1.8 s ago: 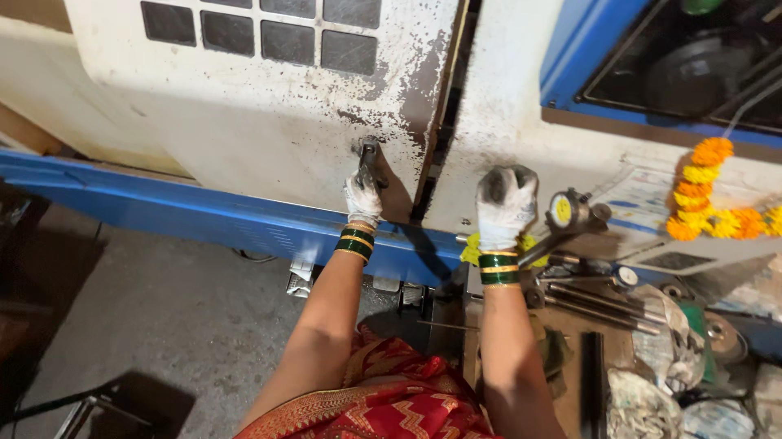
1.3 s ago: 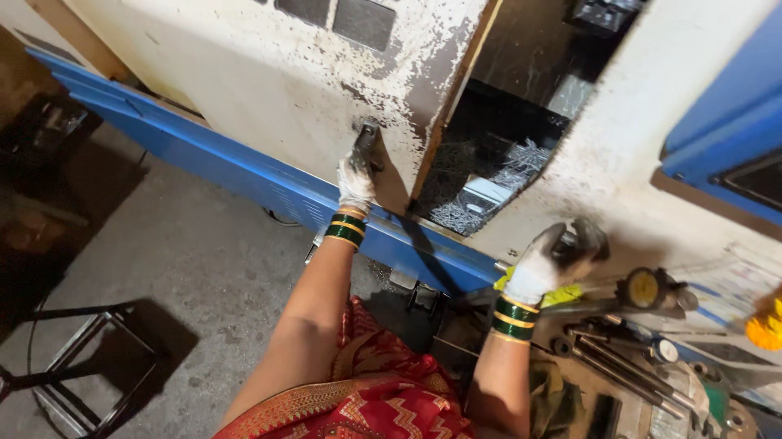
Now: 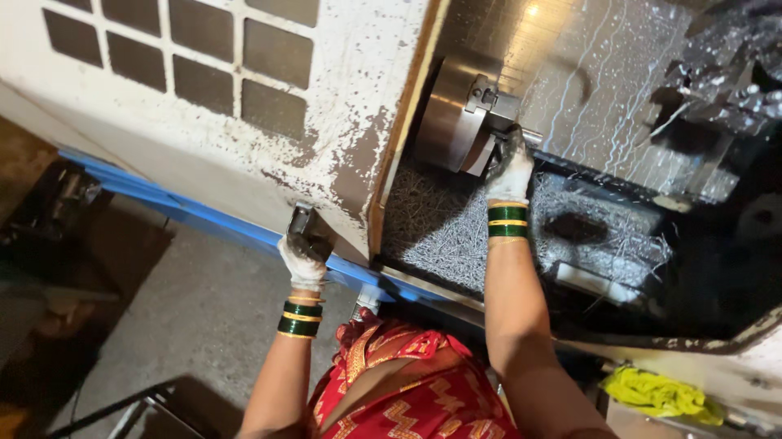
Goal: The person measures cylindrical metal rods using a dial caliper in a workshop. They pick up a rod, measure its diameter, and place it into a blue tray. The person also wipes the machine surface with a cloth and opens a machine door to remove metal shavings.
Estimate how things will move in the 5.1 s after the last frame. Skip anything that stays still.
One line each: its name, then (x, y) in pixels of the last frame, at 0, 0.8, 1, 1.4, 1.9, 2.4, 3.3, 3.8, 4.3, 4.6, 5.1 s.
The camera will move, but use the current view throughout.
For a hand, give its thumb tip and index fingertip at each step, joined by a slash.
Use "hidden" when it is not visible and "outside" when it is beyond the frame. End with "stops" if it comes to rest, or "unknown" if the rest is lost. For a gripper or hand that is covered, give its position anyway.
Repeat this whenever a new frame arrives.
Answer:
white sliding machine door with grid window: (208, 128) (226, 122) (235, 129) (239, 134) (291, 228) stops
hollow steel rod with shiny machined ends: (519, 132) (573, 168) (595, 195) (617, 257) (600, 290) outside outside outside stops
left hand: (299, 230)/(316, 216) (291, 245)/(318, 226) (288, 249)/(294, 223) (278, 248)/(282, 232) (301, 301)/(276, 273) (552, 419)/(564, 408) outside outside outside outside outside
right hand: (520, 129)/(512, 126) (599, 171)/(586, 169) (613, 199)/(617, 190) (600, 253)/(631, 252) (576, 282)/(600, 278) outside outside outside outside outside outside

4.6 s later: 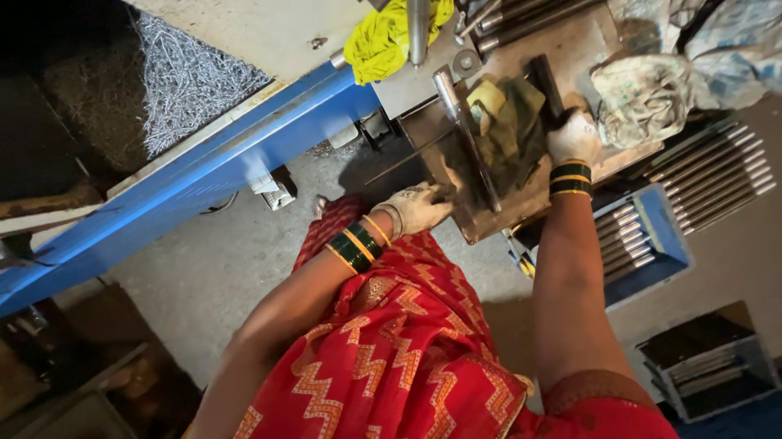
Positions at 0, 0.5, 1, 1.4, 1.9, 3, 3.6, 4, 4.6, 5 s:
dark hollow steel rod: (556, 119) (557, 189) (377, 213) (162, 182) outside outside outside outside outside outside
left hand: (450, 208)/(452, 195) (423, 213)/(434, 206) (315, 236)/(325, 219) (78, 269)/(70, 245) outside outside outside outside outside outside
right hand: (553, 115)/(564, 116) (543, 187)/(554, 182) (378, 217)/(388, 204) (169, 192)/(171, 167) outside outside outside outside outside outside

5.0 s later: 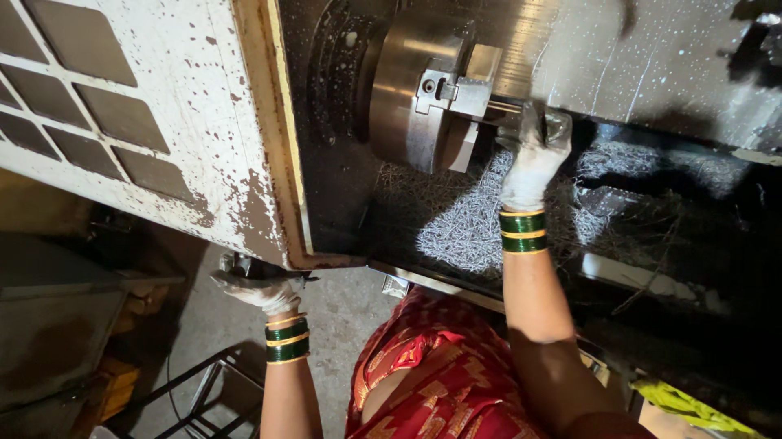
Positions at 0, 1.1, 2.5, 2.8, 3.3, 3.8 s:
white sliding machine door with grid window: (141, 140) (141, 140) (166, 123) (218, 129) (343, 136) (461, 122)
left hand: (268, 252)/(217, 278) (261, 264)/(220, 279) (318, 260)/(271, 240) (354, 269)/(331, 240) (475, 305)/(483, 290) (568, 329)/(585, 302)
right hand: (531, 114)/(542, 108) (508, 118)/(518, 108) (423, 266)/(441, 257) (479, 334)/(479, 321) outside unknown

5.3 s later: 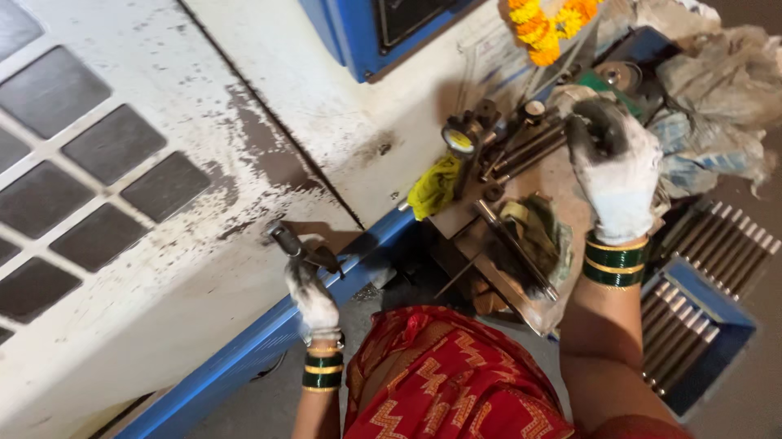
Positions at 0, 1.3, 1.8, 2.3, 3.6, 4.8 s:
white sliding machine door with grid window: (141, 226) (227, 258) stops
hollow steel rod with shiny machined ends: (517, 250) (532, 234) (588, 201) (582, 216) (563, 251) (483, 209)
left hand: (306, 272)/(307, 253) (460, 249)/(469, 250) (455, 242)/(476, 239) (455, 254)/(468, 246) (457, 257)/(466, 247) (461, 254)/(440, 232)
right hand: (577, 126)/(582, 115) (522, 238)/(530, 229) (574, 213)/(578, 196) (561, 235)/(560, 216) (550, 261)/(555, 246) (476, 218)/(482, 200)

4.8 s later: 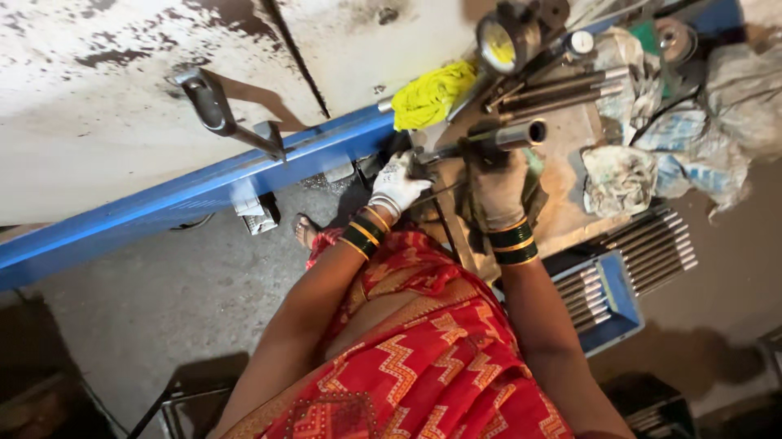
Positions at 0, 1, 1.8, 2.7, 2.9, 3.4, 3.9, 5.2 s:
hollow steel rod with shiny machined ends: (479, 143) (473, 131) (477, 114) (480, 113) (479, 111) (478, 104) (458, 124) (437, 135)
dial bore gauge with long stem: (540, 71) hidden hidden hidden hidden hidden hidden (564, 73)
left hand: (431, 182)/(417, 148) (432, 159)/(431, 136) (426, 145)/(431, 126) (425, 142)/(429, 123) (426, 142)/(429, 124) (421, 134)/(428, 120) (429, 159)/(423, 129) (401, 156)/(403, 128)
right hand: (467, 151)/(484, 132) (430, 152)/(448, 127) (434, 138)/(454, 117) (436, 140)/(456, 113) (433, 135)/(453, 113) (428, 130)/(447, 105) (424, 149)/(444, 124) (589, 38)/(582, 39)

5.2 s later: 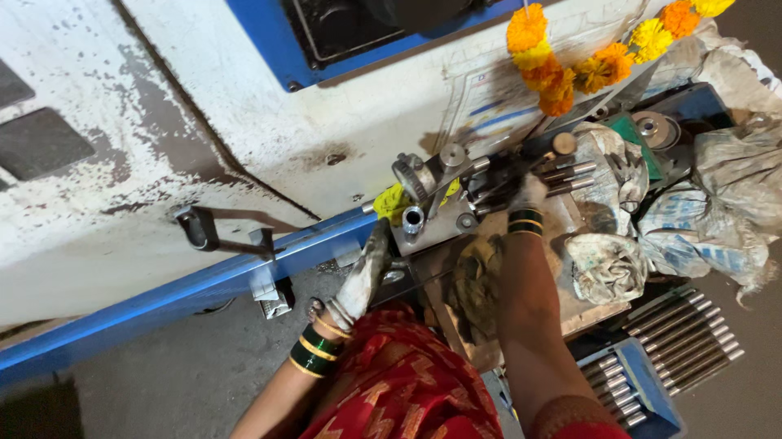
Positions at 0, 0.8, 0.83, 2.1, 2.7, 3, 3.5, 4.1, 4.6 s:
dial bore gauge with long stem: (523, 174) (501, 181) (497, 180) (441, 186) (427, 192) (419, 196) (428, 203) (435, 203) (436, 207)
left hand: (378, 252)/(382, 229) (382, 213)/(413, 198) (383, 213)/(414, 198) (390, 204)/(412, 194) (396, 205)/(416, 192) (397, 208)/(420, 194) (405, 220)/(419, 203) (408, 216)/(422, 201) (408, 212)/(425, 203)
right hand: (525, 154)/(522, 154) (482, 201)/(501, 162) (475, 199)/(489, 167) (427, 200)/(440, 160) (409, 212)/(427, 167) (407, 219)/(412, 185) (412, 226)/(427, 185) (418, 226)/(433, 188) (416, 226)/(435, 191)

